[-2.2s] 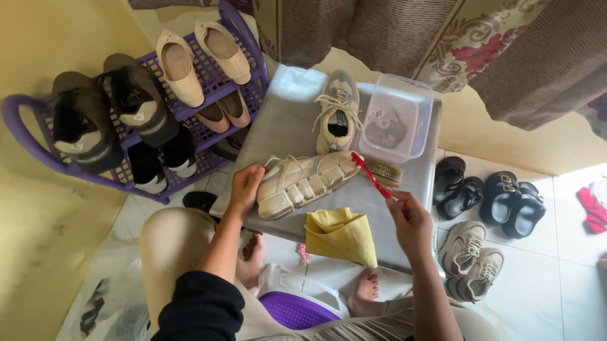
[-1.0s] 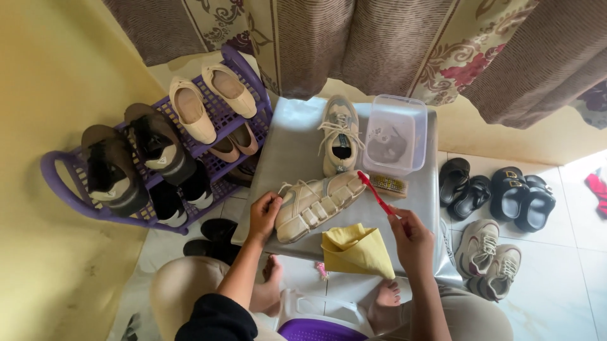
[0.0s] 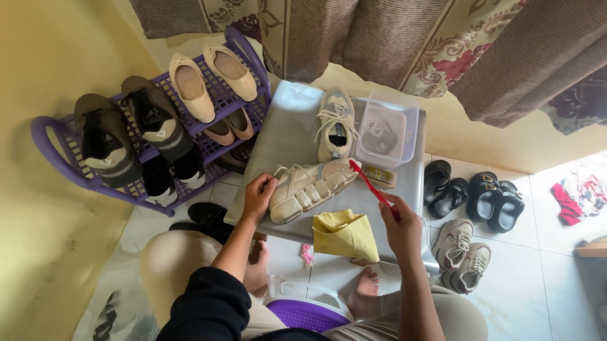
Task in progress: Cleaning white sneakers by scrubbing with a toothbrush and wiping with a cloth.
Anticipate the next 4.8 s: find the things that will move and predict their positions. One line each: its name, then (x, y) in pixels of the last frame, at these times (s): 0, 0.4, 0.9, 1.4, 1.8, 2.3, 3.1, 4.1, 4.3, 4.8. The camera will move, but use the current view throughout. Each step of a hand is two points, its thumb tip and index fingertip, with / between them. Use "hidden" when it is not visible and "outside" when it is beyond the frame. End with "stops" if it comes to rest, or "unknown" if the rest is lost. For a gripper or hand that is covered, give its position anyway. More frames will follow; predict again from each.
red toothbrush: (374, 189) (372, 187) (378, 186) (375, 182) (367, 187) (359, 193) (360, 196) (360, 194) (355, 196) (358, 200)
right hand: (384, 207)/(382, 197) (379, 205)/(378, 196) (386, 204)/(385, 194) (387, 199)/(387, 194) (379, 206)/(380, 201) (368, 211)/(369, 206) (371, 213)/(371, 209) (370, 212)/(372, 207) (365, 213)/(366, 209) (367, 217)/(369, 213)

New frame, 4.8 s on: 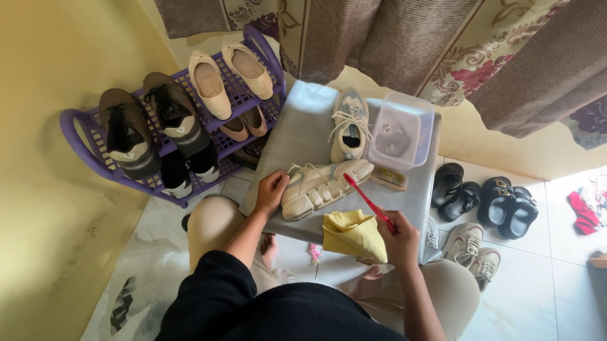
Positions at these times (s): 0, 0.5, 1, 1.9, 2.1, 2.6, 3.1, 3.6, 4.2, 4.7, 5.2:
red toothbrush: (370, 202) (375, 203) (373, 201) (371, 203) (374, 201) (368, 204) (365, 207) (374, 202) (380, 197) (387, 195) (395, 196)
right hand: (379, 219)/(380, 215) (383, 221)/(387, 217) (379, 219)/(382, 214) (382, 222)/(382, 219) (382, 220)/(382, 215) (377, 223)/(377, 219) (373, 226)/(375, 219) (381, 221)/(383, 215) (386, 215)/(389, 209) (395, 212)/(396, 207) (403, 215)/(404, 207)

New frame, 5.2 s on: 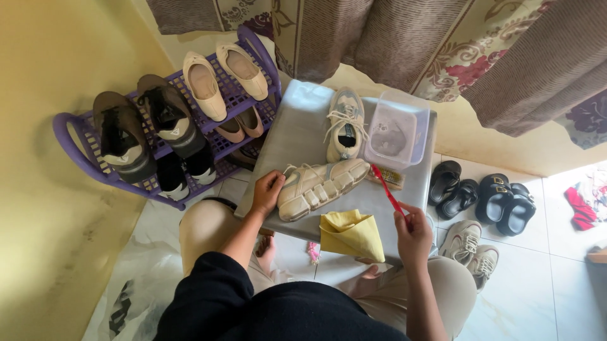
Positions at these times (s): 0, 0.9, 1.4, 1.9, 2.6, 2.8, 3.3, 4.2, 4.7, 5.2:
red toothbrush: (391, 196) (403, 201) stops
yellow cloth: (352, 234) (352, 234) (352, 234) (362, 227) (358, 168) (359, 168) (364, 169) (364, 164) (361, 186) (370, 180)
left hand: (283, 176)/(285, 183) (283, 176)/(285, 184) (284, 177)/(286, 183) (286, 179)/(287, 182) (300, 178)/(295, 177) (322, 177)/(298, 174) (321, 179)/(298, 176) (319, 178)/(297, 176) (325, 181)/(300, 175) (324, 183)/(300, 175)
right hand: (399, 214)/(401, 206) (395, 228)/(389, 210) (351, 245)/(365, 209) (368, 226)/(364, 203) (353, 194)/(346, 171) (366, 189)/(349, 172) (369, 186)/(355, 172) (373, 182)/(362, 162) (364, 210)/(347, 194) (366, 205)/(353, 181)

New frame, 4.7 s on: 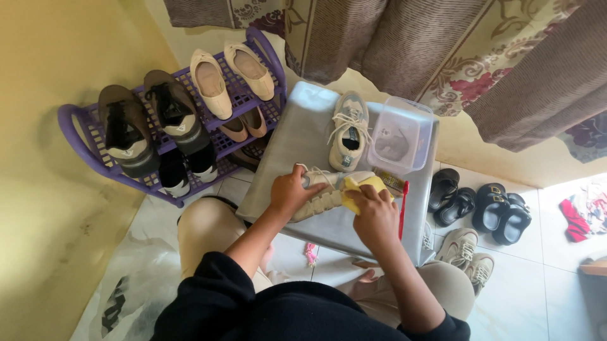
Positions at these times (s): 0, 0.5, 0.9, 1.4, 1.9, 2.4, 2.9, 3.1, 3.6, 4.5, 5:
white sneaker: (324, 193) (323, 194) (326, 191) (328, 193) (329, 193) (329, 192) (332, 197) (331, 196) (335, 207) (309, 170) (299, 174)
yellow cloth: (363, 190) (372, 185) (343, 205) (397, 185) (382, 176) (384, 178) (384, 183) (383, 193) (394, 218) (348, 215) (356, 223)
left hand: (328, 184)/(303, 177) (326, 186)/(302, 177) (325, 184)/(302, 176) (327, 189)/(303, 179) (324, 189)/(303, 177) (325, 190)/(303, 178) (328, 196)/(306, 182) (326, 194)/(304, 181) (332, 202)/(310, 188) (295, 178)/(278, 176) (281, 176)/(270, 173)
right hand: (365, 214)/(349, 198) (367, 210)/(356, 185) (346, 223)/(327, 212) (396, 210)/(386, 181) (389, 192)/(380, 173) (386, 197)/(377, 175) (387, 199)/(382, 181) (380, 200)/(383, 186) (391, 216)/(391, 204) (342, 240)/(342, 208) (390, 225)/(409, 208)

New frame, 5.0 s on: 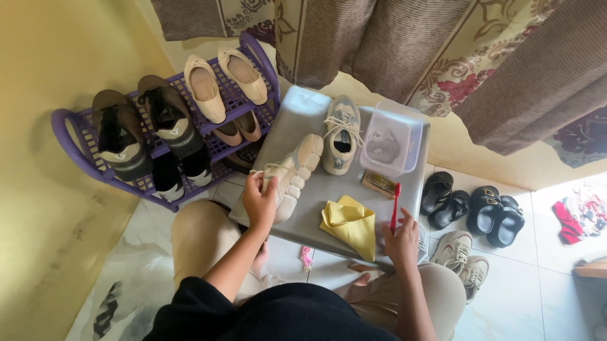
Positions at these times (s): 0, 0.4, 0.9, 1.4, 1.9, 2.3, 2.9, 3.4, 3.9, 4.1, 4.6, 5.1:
red toothbrush: (394, 214) (394, 211) (406, 202) (403, 177) (402, 160) (396, 161) (398, 159) (402, 165) (396, 172) (390, 178) (342, 199) (315, 197)
left hand: (274, 179)/(263, 175) (278, 185)/(262, 180) (289, 184)/(273, 174) (297, 187)/(281, 186) (298, 186)/(282, 187) (297, 186)/(281, 187) (297, 186)/(280, 186) (296, 186)/(279, 185) (293, 186)/(285, 168) (293, 185)/(296, 161) (292, 196)/(287, 165) (280, 188)/(277, 167)
right hand: (383, 226)/(401, 210) (385, 227)/(395, 217) (403, 222)/(402, 213) (404, 210)/(405, 192) (410, 175)/(408, 165) (408, 168)/(401, 163) (410, 182)/(406, 171) (411, 192)/(409, 178) (413, 194)/(409, 182) (407, 197)/(404, 185) (361, 218)/(352, 212) (337, 206)/(331, 194)

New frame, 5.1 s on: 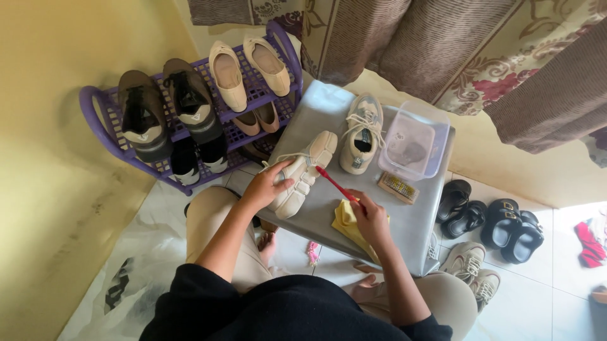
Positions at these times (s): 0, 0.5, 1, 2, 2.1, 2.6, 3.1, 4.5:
white sneaker: (303, 173) (304, 173) (305, 173) (305, 174) (306, 173) (306, 172) (307, 171) (335, 189)
red toothbrush: (341, 189) (343, 183) (338, 188) (331, 197) (343, 189) (342, 191) (437, 170) (396, 142)
yellow cloth: (350, 224) (350, 224) (350, 224) (350, 224) (350, 224) (350, 224) (350, 224) (377, 172)
left hand: (296, 181)/(295, 160) (297, 182)/(295, 159) (298, 180)/(295, 157) (299, 182)/(296, 158) (299, 182)/(296, 158) (301, 180)/(296, 156) (303, 181)/(299, 156) (331, 204)/(334, 197)
right hand: (352, 204)/(347, 192) (354, 199)/(350, 188) (349, 201)/(344, 194) (345, 209)/(339, 201) (354, 204)/(348, 193) (353, 205)/(348, 196) (434, 197)/(440, 184) (375, 182)/(383, 167)

